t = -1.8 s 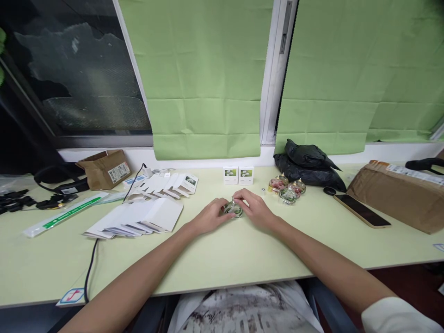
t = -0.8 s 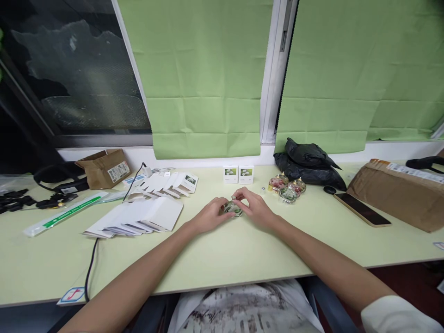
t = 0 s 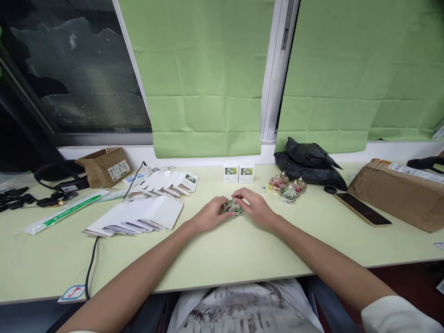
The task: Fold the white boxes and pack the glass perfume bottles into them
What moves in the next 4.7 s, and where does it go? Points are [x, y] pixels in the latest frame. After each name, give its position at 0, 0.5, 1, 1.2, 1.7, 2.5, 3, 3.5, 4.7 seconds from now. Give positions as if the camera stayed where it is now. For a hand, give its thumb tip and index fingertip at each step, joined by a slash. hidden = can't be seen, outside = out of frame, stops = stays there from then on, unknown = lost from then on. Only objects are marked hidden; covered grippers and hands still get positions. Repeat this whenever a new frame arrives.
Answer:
small clear bottle cap: [264, 190] [264, 190] [264, 190] [264, 190] [264, 190] [246, 191] [235, 192] [234, 196] [234, 196]
right hand: [238, 200]/[233, 199] [238, 199]/[235, 201] [238, 198]/[234, 202] [237, 198]/[234, 201] [237, 200]/[233, 199] [260, 194]/[257, 191] [241, 196]/[235, 190] [238, 199]/[232, 194] [237, 199]/[233, 198]

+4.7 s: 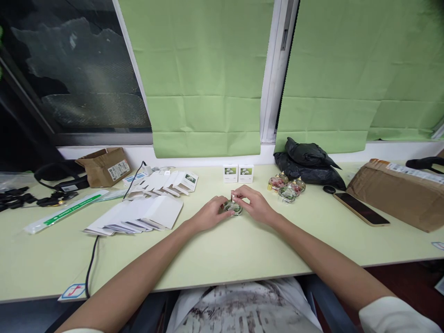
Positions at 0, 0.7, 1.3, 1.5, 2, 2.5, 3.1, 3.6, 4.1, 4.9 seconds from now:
green glass perfume bottle: [233, 208] [234, 208] [233, 208] [233, 209] [233, 208] [239, 204] [249, 193] stops
green glass perfume bottle: [287, 194] [287, 194] [287, 194] [287, 194] [287, 194] [287, 194] [287, 194] [286, 194] [285, 194] [245, 205]
small clear bottle cap: [233, 196] [233, 196] [233, 196] [233, 197] [233, 197] [240, 193] [251, 183] stops
right hand: [237, 199]/[232, 198] [236, 200]/[232, 199] [234, 199]/[233, 200] [233, 200]/[233, 200] [233, 202]/[232, 197] [241, 197]/[239, 192] [251, 187]/[250, 182] [275, 174]/[276, 173] [285, 183]/[291, 182] [244, 195]/[245, 197]

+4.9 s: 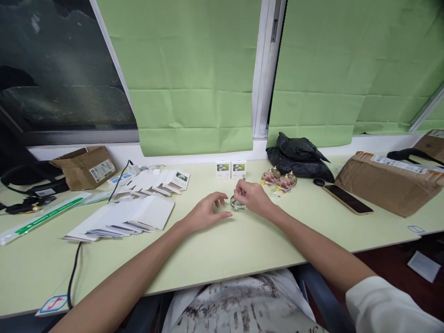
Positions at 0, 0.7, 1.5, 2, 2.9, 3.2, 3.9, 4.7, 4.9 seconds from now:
green glass perfume bottle: [239, 202] [232, 209] [231, 206] [231, 205] [230, 204] [227, 203] stops
left hand: [232, 215]/[228, 200] [231, 212]/[227, 209] [230, 211]/[225, 209] [230, 211]/[226, 210] [228, 209]/[224, 208] [227, 208]/[222, 205] stops
right hand: [237, 192]/[238, 194] [228, 198]/[231, 199] [280, 197]/[282, 196] [268, 199]/[272, 203] [239, 183]/[235, 179] [236, 186]/[234, 186] [230, 194]/[227, 195] stops

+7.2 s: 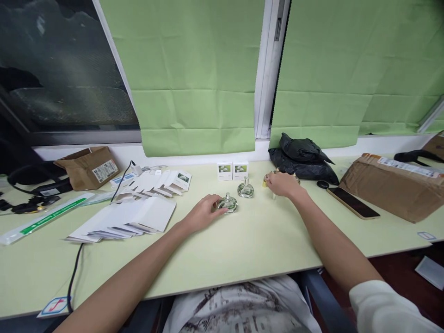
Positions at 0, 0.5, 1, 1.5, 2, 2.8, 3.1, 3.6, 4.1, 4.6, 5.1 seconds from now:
green glass perfume bottle: [228, 204] [228, 205] [228, 205] [226, 207] [226, 206] [233, 207] [250, 206] [263, 196] [268, 199] stops
small clear bottle cap: hidden hidden [232, 186] [227, 194] [227, 195] hidden hidden hidden hidden hidden hidden
right hand: [270, 181]/[270, 181] [270, 189]/[269, 186] [237, 187]/[230, 183] [231, 194]/[226, 192] [229, 198]/[228, 197] [235, 204]/[230, 197] [253, 201]/[249, 197] [263, 192]/[261, 186] [247, 184]/[242, 177] [248, 182]/[246, 180] [254, 179]/[253, 178]

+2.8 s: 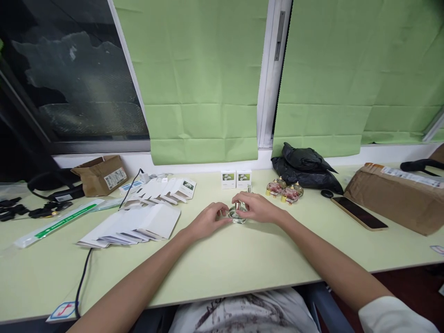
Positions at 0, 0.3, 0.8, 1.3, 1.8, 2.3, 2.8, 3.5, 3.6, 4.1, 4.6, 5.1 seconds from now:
green glass perfume bottle: [249, 198] [249, 198] [249, 198] [249, 198] [250, 198] [258, 197] stops
green glass perfume bottle: [238, 214] [253, 214] [267, 204] [272, 206] stops
left hand: [232, 219]/[229, 214] [230, 213]/[229, 214] [229, 214]/[229, 214] [229, 214]/[229, 215] [230, 215]/[229, 216] [229, 215]/[228, 216] [229, 216]/[228, 216] [229, 215]/[228, 217] [229, 215]/[228, 216] [218, 210]/[217, 209] [186, 201]/[191, 194] [181, 202]/[182, 195]
right hand: [239, 212]/[234, 205] [256, 209]/[253, 205] [267, 200]/[264, 194] [251, 192]/[246, 184] [252, 190]/[250, 188] [258, 187]/[257, 186] [259, 188]/[258, 186] [235, 207]/[233, 206] [235, 211]/[231, 208] [235, 214]/[231, 213] stops

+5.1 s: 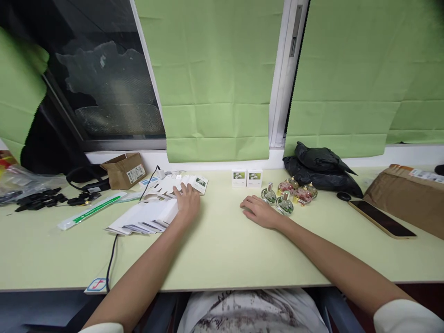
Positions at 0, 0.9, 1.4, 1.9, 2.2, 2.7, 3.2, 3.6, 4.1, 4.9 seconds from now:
white perfume box with green picture: [197, 184] [231, 195] [240, 201] [242, 197] [238, 196] [238, 196] [238, 197] [238, 197] [237, 201] [239, 200]
left hand: [193, 198]/[195, 191] [232, 202]/[231, 208] [236, 207]/[234, 216] [232, 199]/[230, 198] [232, 196]/[222, 197] [230, 195]/[225, 194] [229, 193]/[224, 190] [231, 195]/[226, 192] [227, 201]/[233, 197] [233, 210]/[237, 199]
right hand: [245, 211]/[241, 210] [248, 200]/[246, 198] [248, 198]/[248, 193] [246, 199]/[250, 192] [245, 201]/[246, 191] [242, 201]/[246, 197] [243, 200]/[247, 194] [245, 199]/[246, 190] [245, 204]/[240, 199] [246, 210]/[241, 201]

